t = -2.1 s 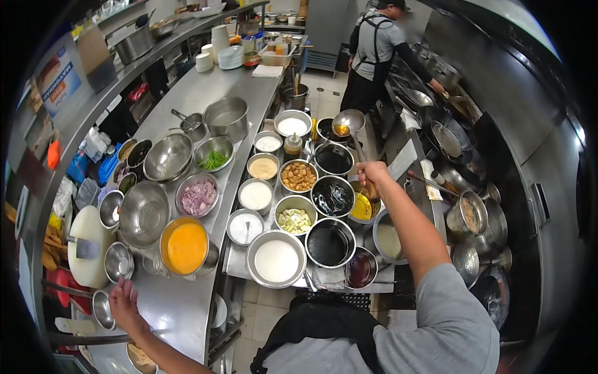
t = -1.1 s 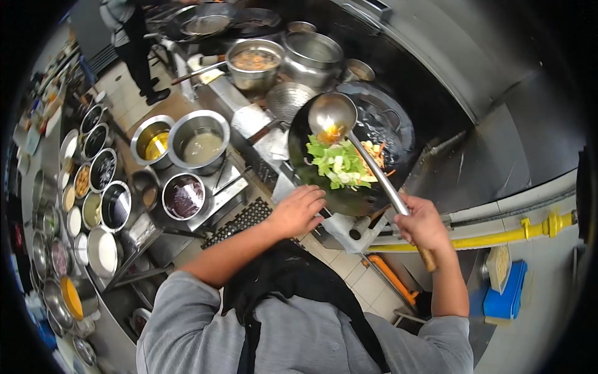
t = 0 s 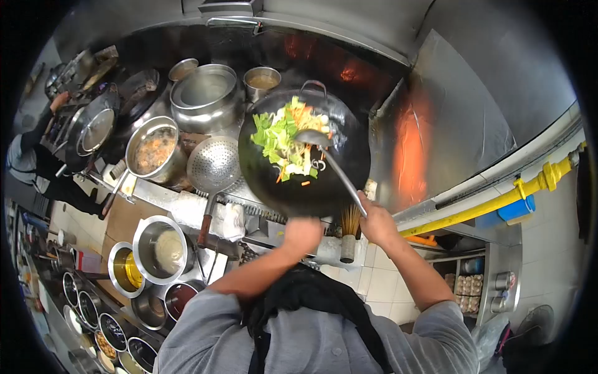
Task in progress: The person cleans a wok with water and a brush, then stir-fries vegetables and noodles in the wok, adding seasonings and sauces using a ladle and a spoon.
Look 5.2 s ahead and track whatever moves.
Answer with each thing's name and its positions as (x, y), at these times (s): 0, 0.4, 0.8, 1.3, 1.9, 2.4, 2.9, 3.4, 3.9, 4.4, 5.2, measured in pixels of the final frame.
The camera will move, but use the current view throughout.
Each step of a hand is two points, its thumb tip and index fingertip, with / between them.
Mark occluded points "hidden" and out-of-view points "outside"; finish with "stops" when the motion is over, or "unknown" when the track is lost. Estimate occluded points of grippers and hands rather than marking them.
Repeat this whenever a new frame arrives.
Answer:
long steel ladle with wooden handle: (332, 162) (351, 201) (354, 171) (365, 139) (373, 145) (149, 266) (165, 273) (157, 275) (270, 189) (202, 180) (162, 270)
black wok: (305, 152) (306, 151) (307, 166) (306, 144) (305, 137) stops
noodles and chopped vegetables: (288, 138) (293, 161) (302, 119) (302, 145) stops
left hand: (322, 227)/(313, 230) (326, 210)/(313, 214) (331, 240)/(318, 241) (325, 191)/(315, 192) (313, 280)/(309, 267) (218, 336)/(212, 323) (181, 356)/(178, 346) (186, 344)/(181, 333) (211, 326)/(202, 313) (198, 339)/(190, 327) (170, 362)/(164, 353)
right hand: (367, 219)/(364, 195) (407, 252)/(395, 227) (399, 227)/(392, 200) (392, 216)/(385, 188) (397, 235)/(402, 205) (206, 303)/(195, 283) (184, 287)/(187, 285) (202, 292)/(199, 291) (337, 220)/(318, 218) (248, 248)/(242, 223) (181, 282)/(185, 282)

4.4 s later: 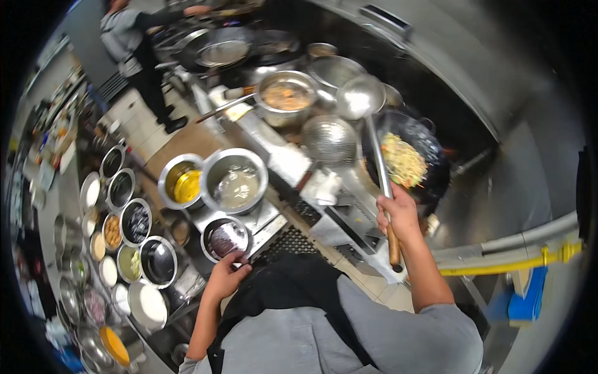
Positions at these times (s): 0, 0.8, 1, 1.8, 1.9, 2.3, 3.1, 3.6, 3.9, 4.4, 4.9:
long steel ladle with wooden handle: (372, 133) (239, 194) (244, 193) (412, 164) (431, 163) (479, 134) (421, 179) (423, 181) (423, 181) (414, 164) (432, 102)
noodles and chopped vegetables: (404, 161) (404, 161) (404, 161) (404, 161) (404, 161) (404, 161) (411, 162) (413, 161) (413, 161) (421, 161) (419, 159)
left hand: (248, 269)/(243, 256) (193, 279)/(190, 268) (198, 271)/(195, 259) (269, 261)/(264, 248) (279, 261)/(273, 247) (296, 262)/(289, 249) (314, 257)/(307, 244) (308, 266)/(299, 253) (302, 267)/(293, 255) (290, 267)/(280, 256) (289, 266)/(279, 254)
right hand: (380, 198)/(379, 180) (253, 213)/(257, 215) (268, 218)/(270, 217) (439, 201)/(428, 195) (438, 207)/(435, 197) (473, 196)/(479, 179) (422, 220)/(424, 207) (426, 216)/(424, 206) (425, 215)/(424, 205) (433, 190)/(426, 190) (438, 142)/(444, 127)

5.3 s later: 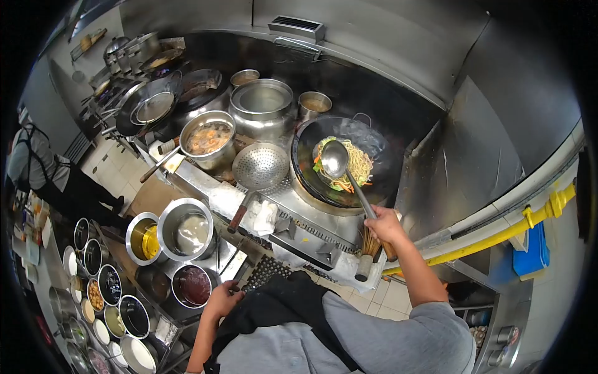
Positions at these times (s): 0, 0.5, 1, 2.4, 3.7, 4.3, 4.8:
long steel ladle with wooden handle: (351, 180) (360, 173) (367, 164) (85, 278) stops
noodles and chopped vegetables: (348, 165) (332, 165) (340, 160) stops
left hand: (243, 294)/(236, 283) (248, 298)/(242, 289) (238, 313)/(228, 304) (138, 358)/(136, 349) (139, 358)/(137, 349) (139, 358)/(137, 350) (145, 361)/(142, 352)
right hand: (367, 223)/(367, 207) (369, 218)/(375, 201) (374, 201)/(377, 183) (107, 295)/(106, 286) stops

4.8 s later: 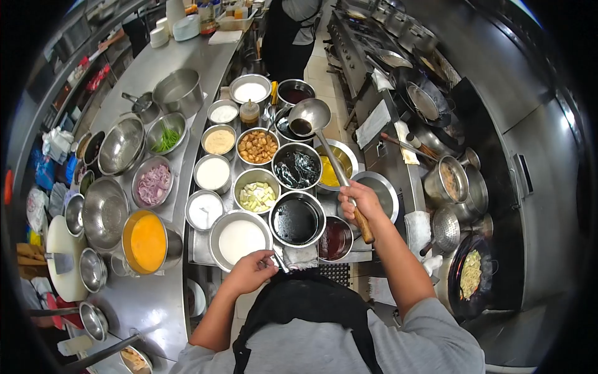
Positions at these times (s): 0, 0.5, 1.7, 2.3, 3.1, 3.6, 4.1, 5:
long steel ladle with wooden handle: (325, 146) (470, 231) (435, 272) (337, 281) (355, 295) (381, 291) (494, 290) (481, 291)
left hand: (275, 271)/(273, 256) (341, 302)/(339, 286) (270, 343)/(265, 344) (252, 342)/(251, 344) (253, 346)/(253, 348) (255, 351)/(255, 346) (266, 327)/(266, 323) unknown
right hand: (343, 188)/(345, 187) (472, 266)/(466, 261) (436, 313)/(433, 301) (359, 321)/(356, 299) (376, 326)/(369, 309) (404, 315)/(394, 309) (486, 321)/(486, 319) unknown

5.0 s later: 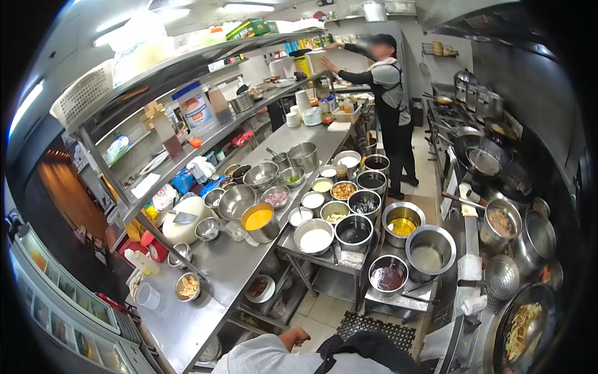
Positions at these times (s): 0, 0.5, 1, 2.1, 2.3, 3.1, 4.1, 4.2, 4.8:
long steel ladle with wooden handle: (526, 332) (522, 342) hidden hidden hidden (510, 324) stops
translucent white plastic tub: (145, 51) (145, 51) (145, 51) (166, 43) (193, 29) (284, 100) (252, 88) (232, 63) (165, 45)
clear plastic bag of white noodles: (138, 28) (138, 28) (138, 28) (161, 13) (158, 8) (262, 76) (351, 48) stops

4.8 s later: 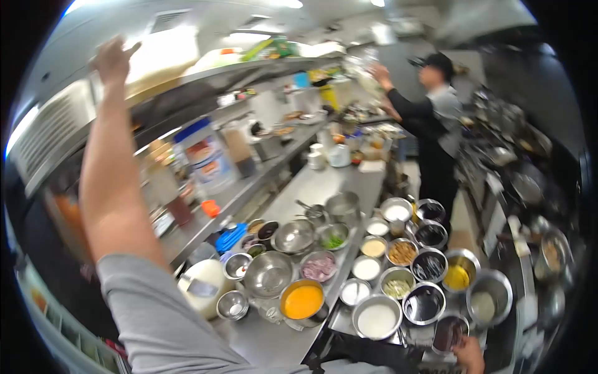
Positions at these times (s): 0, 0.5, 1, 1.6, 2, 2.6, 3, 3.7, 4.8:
long steel ladle with wooden handle: hidden hidden hidden hidden hidden hidden hidden (431, 240) (389, 250)

